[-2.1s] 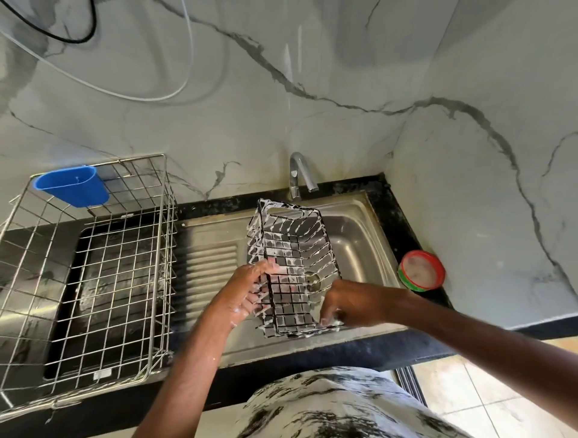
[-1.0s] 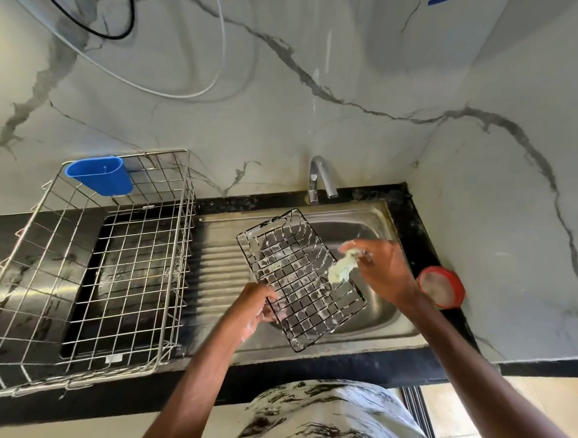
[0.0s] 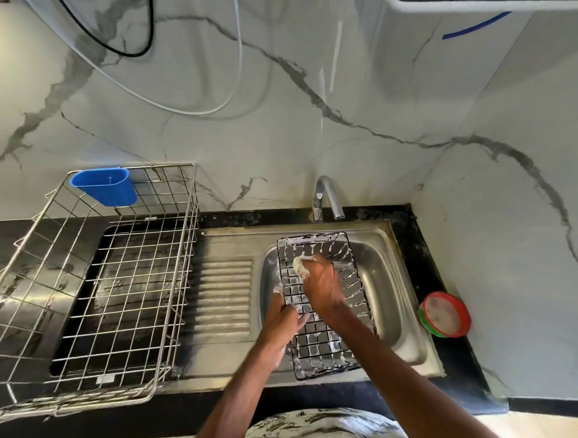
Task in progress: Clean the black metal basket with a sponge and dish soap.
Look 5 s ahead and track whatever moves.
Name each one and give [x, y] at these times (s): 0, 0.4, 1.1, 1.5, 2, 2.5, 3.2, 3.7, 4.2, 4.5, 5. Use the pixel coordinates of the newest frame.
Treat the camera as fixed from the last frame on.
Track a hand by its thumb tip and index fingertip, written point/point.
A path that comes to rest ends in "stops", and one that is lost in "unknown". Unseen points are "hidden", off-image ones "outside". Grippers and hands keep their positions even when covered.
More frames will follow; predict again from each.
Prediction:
black wire basket: [326, 304] [325, 299] [338, 297] [328, 292] [327, 300] [327, 299] [327, 302] [322, 300] [314, 292] [319, 291] [312, 283]
soapy pale green sponge: [302, 266] [292, 258] [307, 257] [315, 257] [325, 267] [310, 262] [303, 261] [302, 294] [298, 323] [301, 304] [321, 316]
left hand: [291, 318]/[282, 281] [292, 309]/[278, 272] [301, 296]/[292, 263] [296, 297]/[286, 262] [294, 307]/[285, 255] [296, 303]/[287, 256] [296, 311]/[288, 261] [297, 304]/[283, 261] [286, 316]/[266, 271] [298, 305]/[274, 260] [284, 309]/[267, 261]
right hand: [312, 274]/[301, 261] [304, 273]/[289, 251] [307, 260]/[299, 249] [327, 264]/[328, 258] [328, 275]/[335, 254] [319, 266]/[307, 256] [312, 267]/[299, 254] [317, 296]/[298, 293] [307, 320]/[299, 326] [312, 302]/[297, 296] [330, 313]/[318, 307]

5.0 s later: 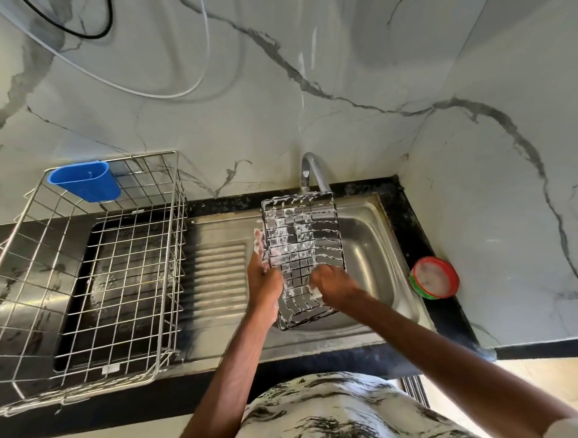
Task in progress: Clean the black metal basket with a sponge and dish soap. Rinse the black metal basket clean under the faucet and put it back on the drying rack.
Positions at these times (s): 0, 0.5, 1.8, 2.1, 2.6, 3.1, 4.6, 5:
black wire basket: [303, 258] [318, 271] [309, 269] [320, 263] [355, 265] [357, 265] [351, 247] [351, 253]
soapy pale green sponge: [315, 290] [307, 230] [314, 267] [322, 300] [425, 260] [425, 272] hidden hidden
left hand: [278, 285]/[257, 241] [289, 287]/[273, 236] [285, 285]/[263, 240] [293, 284]/[276, 241] [333, 278]/[315, 237] [336, 279]/[313, 239] [306, 215]/[311, 191] [295, 223]/[302, 191]
right hand: [324, 286]/[311, 282] [326, 244]/[304, 225] [326, 276]/[321, 271] [334, 297]/[326, 293] [431, 263]/[433, 254] [430, 276]/[433, 263] [349, 242]/[369, 216] [347, 249]/[366, 221]

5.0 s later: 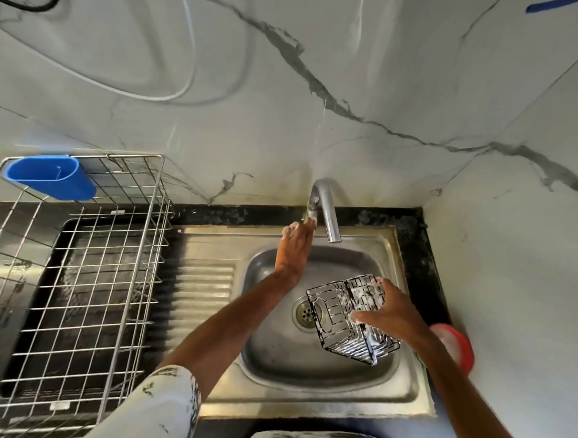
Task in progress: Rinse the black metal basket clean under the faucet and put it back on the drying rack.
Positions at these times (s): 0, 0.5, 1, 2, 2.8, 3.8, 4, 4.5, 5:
black wire basket: [352, 318] [354, 318] [354, 304] [351, 299] [333, 272] [317, 295] [319, 293] [319, 293] [317, 301]
left hand: [294, 255]/[308, 220] [306, 255]/[311, 226] [326, 254]/[330, 258] [316, 236]/[325, 243] [317, 251]/[331, 262] [312, 270]/[324, 268] [313, 269]/[324, 266] [310, 262]/[323, 263] [306, 267]/[321, 265]
right hand: [349, 316]/[377, 276] [350, 314]/[379, 283] [343, 295]/[380, 273] [340, 288]/[377, 269] [320, 252]/[348, 256] [318, 238]/[322, 259] [322, 240]/[324, 257] [308, 247]/[313, 240] [302, 239]/[309, 237]

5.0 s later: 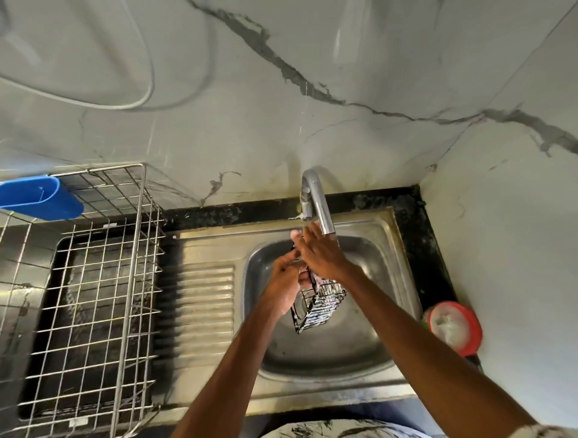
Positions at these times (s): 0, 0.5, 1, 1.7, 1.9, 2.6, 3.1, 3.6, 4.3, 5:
black wire basket: [318, 294] [315, 291] [306, 275] [334, 265] [345, 262] [342, 263] [351, 260] [342, 260] [355, 259] [331, 260]
left hand: [303, 261]/[319, 257] [304, 264]/[312, 260] [300, 254]/[307, 246] [331, 237]/[330, 241] [331, 236]/[330, 242] [351, 236]/[347, 219] [353, 251]/[349, 226] [330, 250]/[331, 233] [352, 247]/[348, 216] [323, 230]/[326, 231]
right hand: [296, 233]/[304, 229] [288, 238]/[294, 225] [324, 263]/[322, 238] [340, 228]/[344, 232] [354, 228]/[353, 229] [353, 245]/[345, 243] [358, 247]/[353, 242] [352, 245]/[347, 239] [369, 247]/[364, 240] [352, 243]/[346, 242]

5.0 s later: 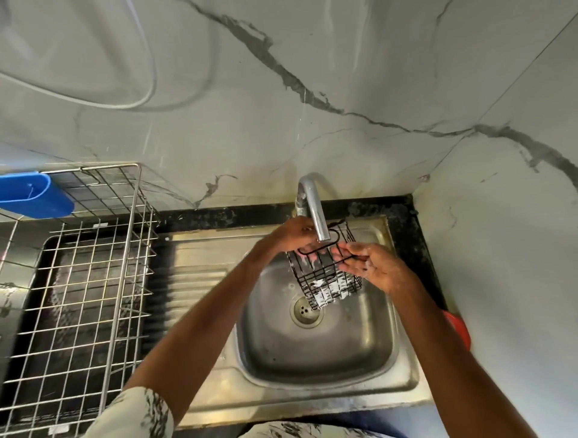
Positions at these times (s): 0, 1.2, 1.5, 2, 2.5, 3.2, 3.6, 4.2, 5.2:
black wire basket: [325, 266] [302, 282] [297, 282] [302, 282] [309, 291] [294, 277] [308, 295] [300, 277] [299, 256]
left hand: [318, 236]/[320, 237] [279, 250]/[291, 250] [275, 250]/[288, 250] [292, 248]/[304, 249] [295, 254]/[308, 259] [281, 250]/[297, 256] [289, 258]/[306, 265] [276, 248]/[294, 251] [289, 240]/[299, 232]
right hand: [346, 250]/[340, 248] [278, 247]/[276, 238] [279, 261]/[278, 241] [292, 276]/[301, 245] [291, 246]/[295, 234] [291, 292]/[303, 256] [289, 247]/[296, 240] [314, 288]/[319, 257] [316, 250]/[320, 235]

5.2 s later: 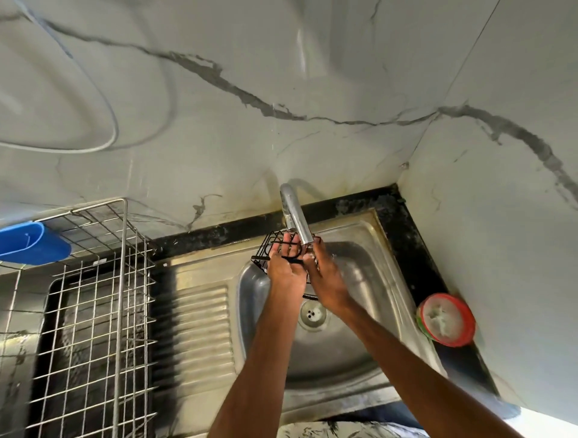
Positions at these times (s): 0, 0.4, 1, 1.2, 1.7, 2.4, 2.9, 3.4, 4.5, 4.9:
black wire basket: [291, 262] [293, 265] [287, 273] [284, 276] [290, 273] [291, 274] [292, 269] [296, 278] [286, 266] [283, 273]
left hand: [279, 248]/[288, 239] [275, 251]/[279, 243] [269, 260]/[278, 255] [263, 260]/[275, 262] [263, 255]/[278, 261] [253, 255]/[268, 263] [253, 248]/[270, 255] [258, 255]/[272, 249] [254, 262]/[261, 248] [240, 260]/[248, 264]
right hand: [304, 254]/[307, 238] [312, 238]/[316, 238] [292, 253]/[285, 261] [283, 282]/[292, 252] [298, 269]/[303, 250] [294, 284]/[299, 263] [305, 261]/[309, 250] [280, 231]/[286, 237] [285, 273]/[290, 246] [308, 277]/[313, 263]

